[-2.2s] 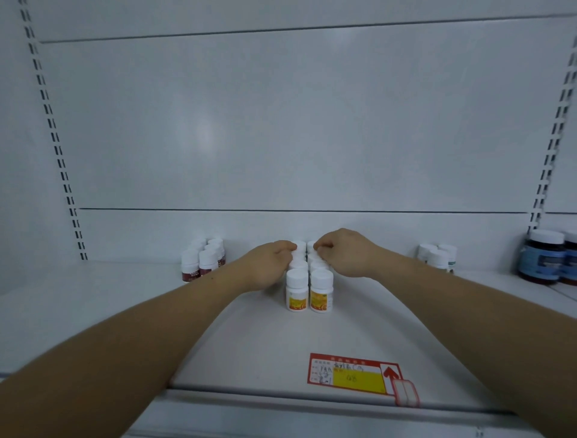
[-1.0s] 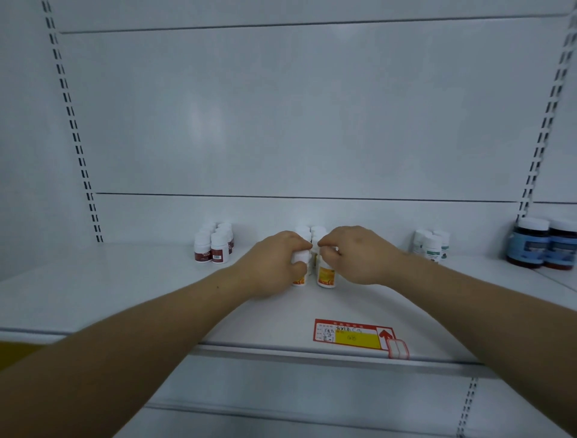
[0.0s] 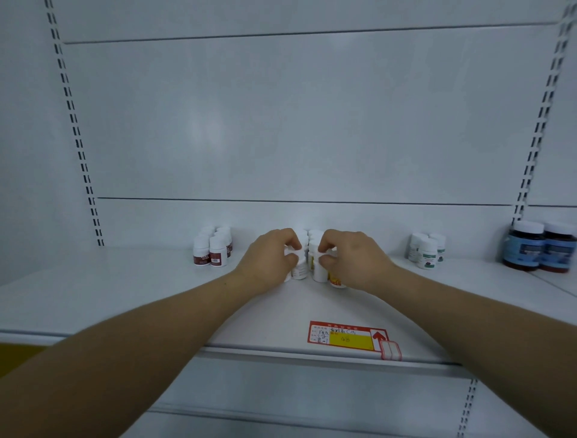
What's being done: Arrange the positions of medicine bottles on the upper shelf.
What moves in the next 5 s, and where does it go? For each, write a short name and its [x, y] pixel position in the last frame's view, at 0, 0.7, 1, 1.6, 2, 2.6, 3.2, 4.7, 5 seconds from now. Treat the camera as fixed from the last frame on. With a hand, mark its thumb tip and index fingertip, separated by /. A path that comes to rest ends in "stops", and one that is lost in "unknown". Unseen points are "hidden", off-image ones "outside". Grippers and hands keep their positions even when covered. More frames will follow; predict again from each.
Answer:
white bottle with yellow label: [288, 265] hidden hidden [272, 245] [271, 242] hidden hidden hidden hidden
white bottle with yellow label: [336, 271] [353, 262] [346, 255] [347, 249] [344, 245] hidden hidden hidden hidden
white bottle with yellow label: [299, 264] [280, 256] [283, 249] [284, 243] [284, 243] [284, 243] [284, 243] hidden hidden
white bottle with yellow label: [320, 266] [340, 258] [333, 250] [332, 244] [332, 244] hidden hidden hidden hidden
white bottle with yellow label: [299, 251] [299, 251] [299, 251] [299, 251] [299, 251] [297, 254] [270, 245] [278, 247] [295, 247]
white bottle with yellow label: [317, 252] [317, 252] [317, 252] [317, 252] [317, 252] [318, 255] [316, 255] [326, 249] [342, 249]
left hand: [295, 251]/[299, 245] [284, 258]/[286, 241] [281, 248]/[283, 236] [273, 245]/[277, 225] [269, 240]/[269, 222] [300, 247]/[302, 236] [269, 245]/[269, 227] [286, 246]/[276, 224] [298, 248]/[292, 231]
right hand: [320, 252]/[319, 246] [339, 251]/[339, 239] [335, 243]/[334, 234] [342, 245]/[342, 227] [342, 242]/[343, 229] [312, 251]/[313, 238] [313, 252]/[311, 239] [325, 246]/[330, 230] [339, 246]/[344, 229]

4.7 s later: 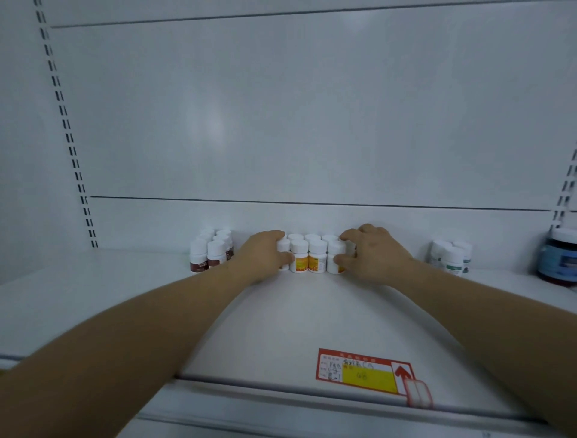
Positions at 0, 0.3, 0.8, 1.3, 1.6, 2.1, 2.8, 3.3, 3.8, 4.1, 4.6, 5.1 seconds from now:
white bottle with yellow label: hidden hidden [383, 258] [395, 275] [333, 278] [332, 270] [321, 264] stops
white bottle with yellow label: hidden hidden [372, 257] [375, 269] [311, 273] [308, 268] [298, 263] [307, 262] [302, 263] stops
white bottle with yellow label: [283, 255] [301, 256] [302, 256] [300, 256] [286, 253] hidden hidden hidden hidden hidden hidden hidden
white bottle with yellow label: [336, 257] [354, 258] [357, 259] [357, 259] [356, 259] [356, 258] [355, 258] [358, 256] [355, 255] hidden hidden hidden
left hand: [292, 253]/[281, 228] [305, 255]/[298, 236] [311, 262]/[304, 229] [304, 262]/[297, 231] [284, 265]/[290, 234] [308, 271]/[312, 250] [310, 274]/[286, 222] [329, 272]/[314, 251] [310, 277]/[303, 246] [307, 273]/[300, 234] [303, 269]/[303, 233] [304, 267]/[303, 237]
right hand: [335, 254]/[340, 235] [351, 254]/[357, 235] [372, 246]/[366, 234] [375, 259]/[370, 247] [316, 264]/[310, 248] [329, 263]/[323, 248] [346, 253]/[351, 216] [335, 264]/[355, 247] [328, 273]/[344, 238] [320, 267]/[337, 241] [323, 262]/[325, 233] [320, 262]/[322, 248]

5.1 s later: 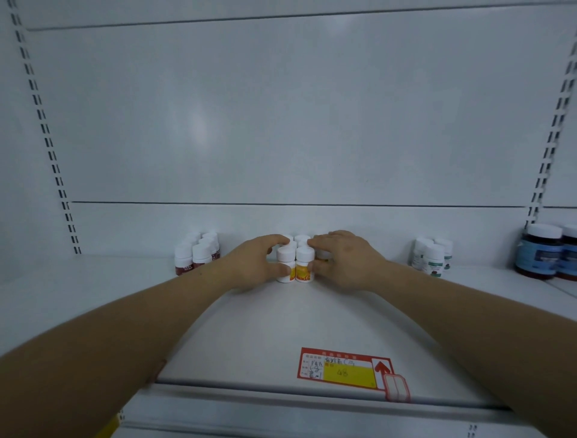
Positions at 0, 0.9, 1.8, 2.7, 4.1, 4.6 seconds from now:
left hand: [290, 268]/[289, 238] [294, 270]/[291, 240] [311, 267]/[303, 238] [285, 237]/[272, 209] [180, 273]/[189, 254] [187, 269]/[188, 233]
right hand: [306, 262]/[308, 249] [306, 262]/[305, 247] [333, 256]/[331, 240] [310, 228]/[314, 207] [186, 266]/[194, 258] [184, 270]/[198, 253]

